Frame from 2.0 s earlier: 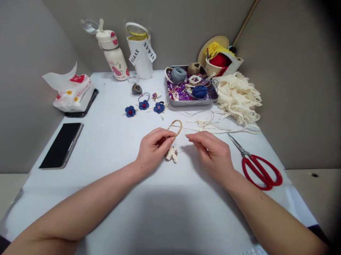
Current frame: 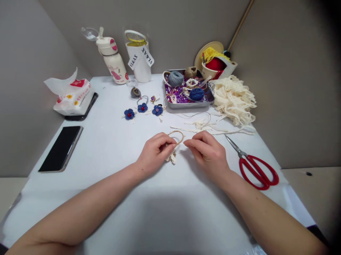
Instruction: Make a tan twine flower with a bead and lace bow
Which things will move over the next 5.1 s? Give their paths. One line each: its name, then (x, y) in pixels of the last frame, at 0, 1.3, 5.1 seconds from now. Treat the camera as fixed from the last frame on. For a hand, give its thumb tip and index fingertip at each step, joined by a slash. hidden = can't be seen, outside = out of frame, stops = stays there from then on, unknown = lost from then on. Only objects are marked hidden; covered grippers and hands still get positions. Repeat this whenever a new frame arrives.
left hand: (174, 145)/(176, 147) (178, 148)/(180, 149) (170, 159)/(174, 143)
right hand: (193, 145)/(184, 146) (184, 150)/(180, 147) unknown

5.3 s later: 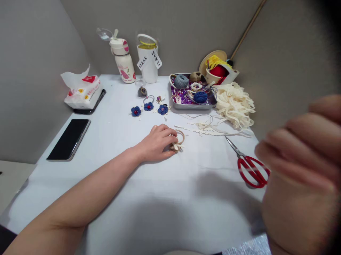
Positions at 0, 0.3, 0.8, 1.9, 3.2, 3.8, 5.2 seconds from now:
sewing needle with thread: hidden (284, 86) (271, 105) hidden hidden hidden (184, 129)
left hand: (175, 151)/(177, 144) (172, 146)/(174, 145) (171, 140)/(172, 142) (176, 139)/(177, 141) (177, 144)/(179, 137) (175, 134)/(177, 133) (174, 135)/(176, 133)
right hand: outside/(299, 139) (279, 82)/(283, 91) (267, 101)/(276, 103) (184, 144)/(186, 147) (185, 137)/(187, 141) (182, 142)/(180, 140) (191, 137)/(187, 134)

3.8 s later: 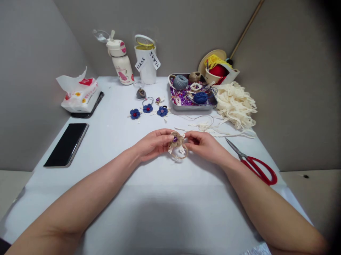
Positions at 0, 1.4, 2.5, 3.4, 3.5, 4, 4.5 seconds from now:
red-handled scissors: (251, 162) (251, 162) (249, 169) (210, 170) (208, 170) (199, 164) (200, 164)
left hand: (176, 138)/(178, 136) (174, 138)/(177, 136) (177, 142)/(176, 145) (175, 141)/(177, 143) stops
right hand: (183, 145)/(181, 143) (192, 139)/(187, 136) (251, 174)/(260, 180) (206, 181)/(213, 168) (205, 178)/(211, 166) (202, 168)/(207, 167) (203, 169)/(208, 169)

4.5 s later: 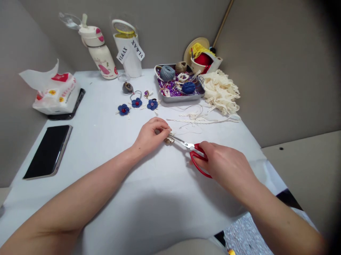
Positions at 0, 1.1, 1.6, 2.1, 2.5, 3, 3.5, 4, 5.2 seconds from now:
tan twine flower hair tie with bead and lace bow: (169, 139) (169, 137) (170, 132) (178, 137) (176, 135) (176, 137) (172, 133) (170, 125) (174, 133)
red-handled scissors: (194, 151) (225, 134) (228, 135) stops
left hand: (169, 130)/(171, 132) (172, 146)/(169, 135) (169, 138)/(170, 134) (180, 142)/(179, 139) (177, 135)/(175, 139) (178, 135)/(173, 140) (173, 129)/(174, 134) (168, 123)/(170, 124) (170, 128)/(170, 130)
right hand: (198, 156)/(201, 155) (227, 137)/(238, 143) (175, 139)/(171, 125) (180, 130)/(180, 134) (179, 136)/(177, 125) (179, 134)/(177, 125) (181, 130)/(177, 127) (182, 127)/(179, 123) (177, 137)/(177, 133)

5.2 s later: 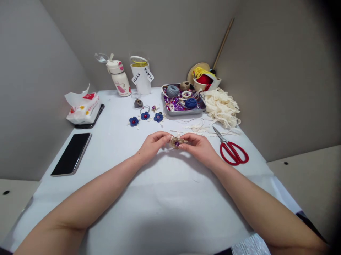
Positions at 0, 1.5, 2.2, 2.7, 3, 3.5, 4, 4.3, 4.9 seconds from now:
tan twine flower hair tie with bead and lace bow: (176, 142) (174, 145) (174, 146) (168, 132) (157, 129) (154, 133) (156, 132) (152, 133) (149, 132)
left hand: (172, 138)/(173, 140) (174, 142)/(172, 138) (170, 135)/(173, 135) (168, 134)/(163, 125) (158, 127)/(152, 122) (140, 135)/(146, 131) (146, 142)/(155, 137) (143, 127)/(148, 124) (144, 125)/(145, 126)
right hand: (178, 146)/(178, 142) (177, 148)/(178, 141) (178, 148)/(178, 140) (183, 139)/(185, 132) (182, 141)/(183, 135) (184, 140)/(183, 136) (182, 142)/(181, 139) (182, 142)/(181, 139) (183, 143)/(181, 142)

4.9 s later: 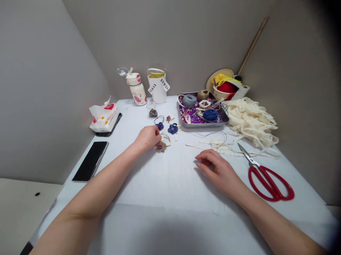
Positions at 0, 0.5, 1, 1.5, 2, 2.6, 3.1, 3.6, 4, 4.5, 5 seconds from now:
tan twine flower hair tie with bead and lace bow: (162, 145) (159, 141) (160, 141) (162, 137) stops
left hand: (157, 137)/(159, 138) (153, 135)/(154, 134) (158, 144)/(164, 144) (153, 134)/(160, 132) (152, 136)/(160, 135) (150, 136)/(158, 134) (154, 140)/(164, 134) (174, 150)/(180, 150) (181, 154)/(188, 155) (210, 161)/(206, 165) (205, 162)/(204, 167)
right hand: (200, 163)/(197, 161) (199, 164)/(196, 161) (199, 165)/(197, 161) (199, 165)/(196, 161) (199, 166)/(196, 162) (200, 163)/(198, 161) (217, 150)/(214, 150) (213, 152)/(208, 152) (212, 152)/(208, 155) (210, 155)/(209, 160) (214, 157)/(212, 155)

